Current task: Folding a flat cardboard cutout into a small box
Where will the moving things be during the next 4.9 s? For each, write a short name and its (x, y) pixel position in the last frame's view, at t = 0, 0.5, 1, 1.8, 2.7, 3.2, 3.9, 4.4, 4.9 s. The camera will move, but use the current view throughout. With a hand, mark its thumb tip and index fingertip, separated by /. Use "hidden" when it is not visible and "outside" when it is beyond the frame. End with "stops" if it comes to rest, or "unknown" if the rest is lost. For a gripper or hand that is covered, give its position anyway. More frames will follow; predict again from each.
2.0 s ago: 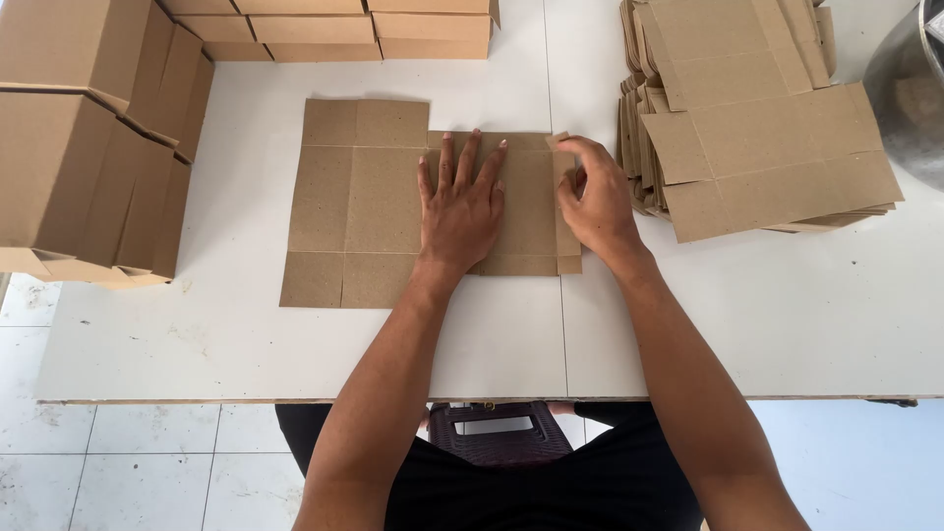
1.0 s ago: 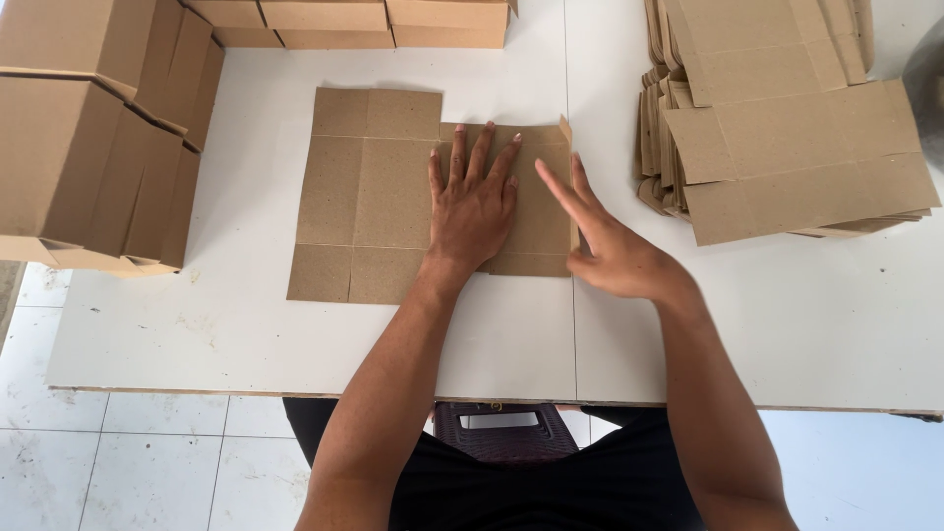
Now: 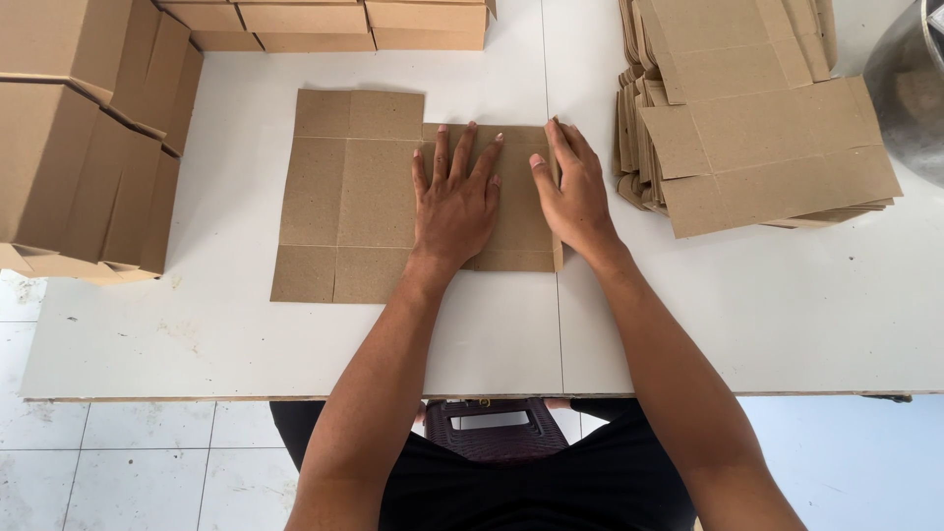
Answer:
left hand: (494, 180)/(501, 140) (494, 179)/(501, 140) (491, 180)/(498, 141) (486, 172)/(487, 135) (480, 172)/(460, 131) (480, 172)/(460, 130) (481, 171)/(462, 129) (493, 177)/(462, 129) (460, 187)/(457, 124)
right hand: (535, 154)/(549, 119) (510, 178)/(524, 142) (503, 201)/(527, 155) (487, 342)/(525, 279) (557, 177)/(551, 158) (559, 172)/(545, 146) (538, 182)/(545, 186) (537, 161)/(518, 108) (481, 182)/(482, 150)

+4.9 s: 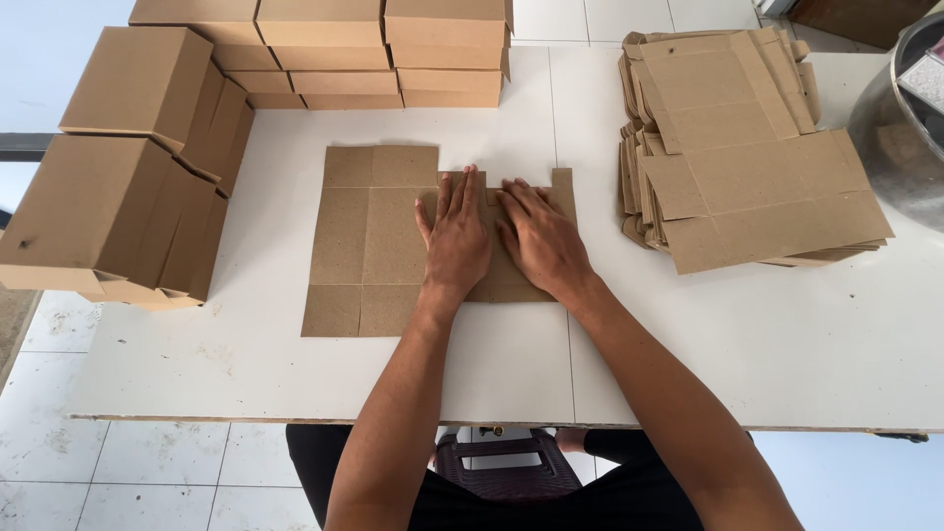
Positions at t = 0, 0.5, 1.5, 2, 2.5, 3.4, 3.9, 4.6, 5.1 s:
left hand: (476, 226)/(475, 171) (485, 231)/(475, 173) (482, 218)/(482, 177) (483, 211)/(485, 168) (483, 188)/(478, 181) (462, 221)/(455, 185) (420, 217)/(418, 181) (429, 181)/(424, 144) (435, 190)/(421, 190)
right hand: (496, 222)/(497, 193) (489, 225)/(487, 188) (536, 211)/(542, 212) (527, 210)/(528, 176) (524, 212)/(526, 178) (525, 213)/(527, 179) (522, 214)/(528, 187) (468, 239)/(467, 197) (472, 241)/(468, 199)

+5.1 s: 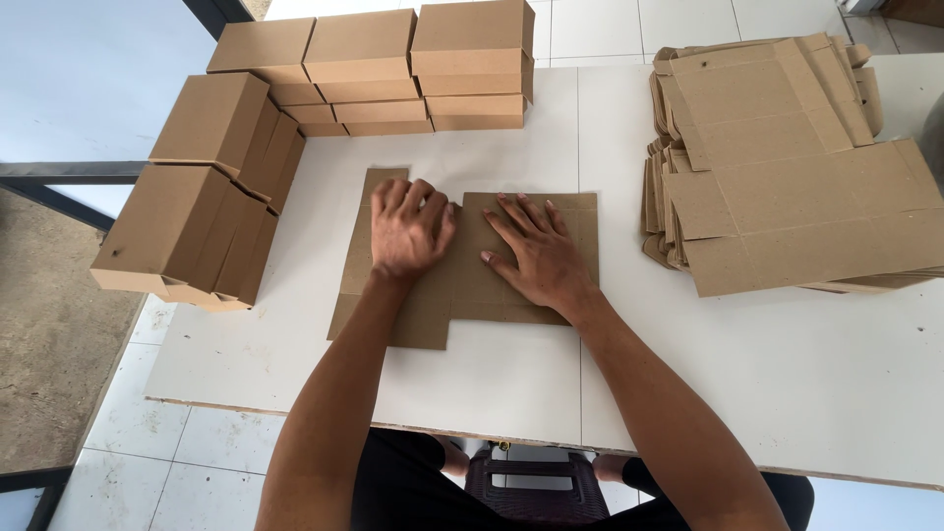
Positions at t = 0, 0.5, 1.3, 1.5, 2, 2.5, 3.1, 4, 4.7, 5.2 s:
left hand: (451, 207)/(440, 207) (462, 244)/(458, 209) (406, 247)/(405, 245) (422, 240)/(426, 217) (406, 185)/(398, 170) (408, 227)/(406, 221) (387, 244)/(383, 215) (372, 238)/(362, 206) (341, 262)/(342, 242) (419, 252)/(434, 231)

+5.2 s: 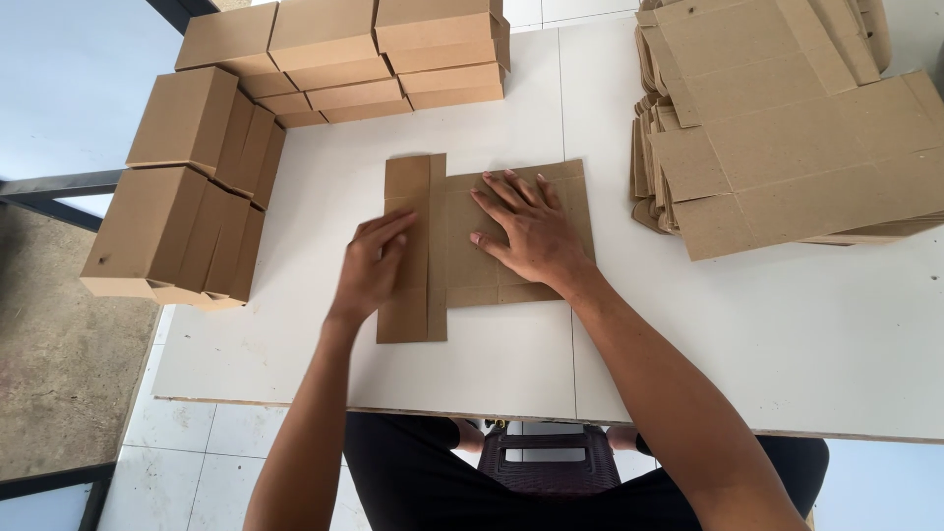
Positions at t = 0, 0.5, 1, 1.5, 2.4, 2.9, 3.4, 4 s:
brown cardboard box cutout: (460, 240) (464, 237) (462, 238) (462, 238) (466, 243) (493, 243) (492, 244) (504, 237)
left hand: (401, 235)/(414, 213) (444, 186)/(429, 156) (442, 281)/(421, 240) (437, 365)/(411, 311) (451, 262)/(443, 235) (520, 278)/(481, 241) (430, 264)/(391, 232) (442, 250)/(440, 222)
right hand: (475, 239)/(475, 197) (476, 233)/(478, 192) (478, 234)/(480, 192) (478, 236)/(481, 189) (488, 225)/(496, 190) (525, 204)/(531, 179) (552, 272)/(583, 212) (589, 236)/(587, 228)

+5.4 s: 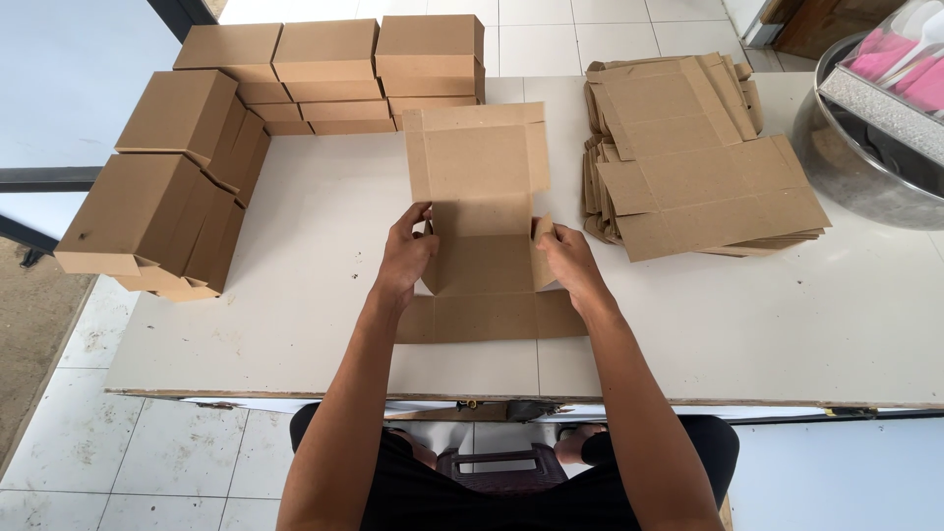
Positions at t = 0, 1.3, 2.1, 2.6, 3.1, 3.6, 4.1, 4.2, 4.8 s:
brown cardboard box cutout: (482, 236) (479, 275) (484, 269) (483, 259) (489, 253) (488, 239) stops
left hand: (432, 254)/(434, 200) (412, 357)/(397, 315) (416, 277)/(395, 242) (369, 223)/(387, 229) (407, 269)/(407, 245) (424, 239)/(420, 208) (450, 228)/(441, 206) (463, 218)/(450, 211) (454, 214)/(440, 220)
right hand: (544, 248)/(537, 246) (536, 241)/(514, 215) (531, 231)/(527, 207) (533, 235)/(525, 203) (537, 222)/(531, 200) (539, 222)/(529, 197) (545, 226)/(541, 190) (560, 229)/(543, 187) (558, 267)/(603, 241)

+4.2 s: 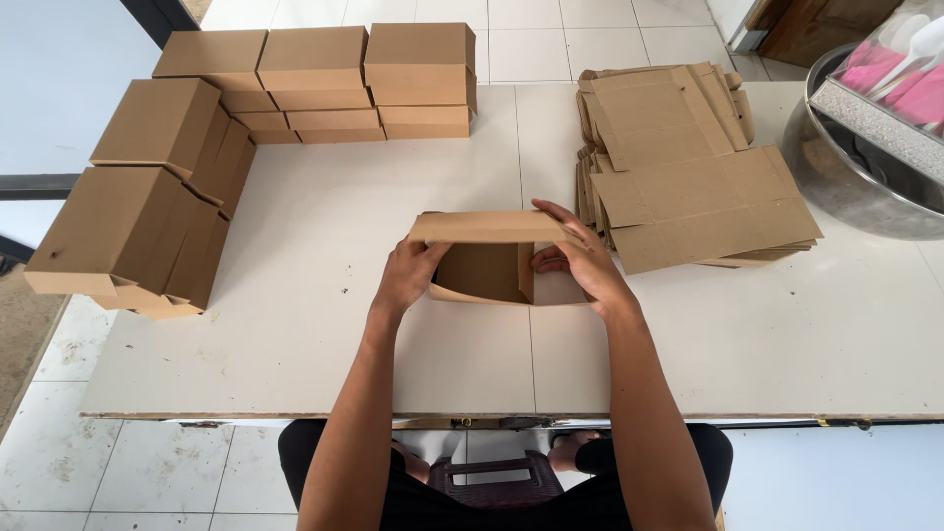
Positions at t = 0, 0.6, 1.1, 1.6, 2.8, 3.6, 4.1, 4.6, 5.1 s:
brown cardboard box cutout: (488, 255) (484, 255) (487, 256) (490, 257) (491, 236) (494, 236) (492, 236) (487, 238) (489, 230)
left hand: (458, 232)/(443, 224) (449, 229)/(433, 233) (449, 234)/(442, 223) (442, 237)/(433, 217) (442, 230)/(443, 194) (450, 227)/(460, 202) (407, 209)/(433, 181) (459, 262)/(416, 181) (456, 263)/(420, 178)
right hand: (557, 243)/(539, 200) (556, 283)/(602, 257) (521, 244)/(569, 230) (552, 239)/(564, 246) (532, 240)/(562, 183) (530, 235)/(538, 198) (530, 232)/(538, 195) (536, 244)/(539, 199) (571, 237)/(555, 213)

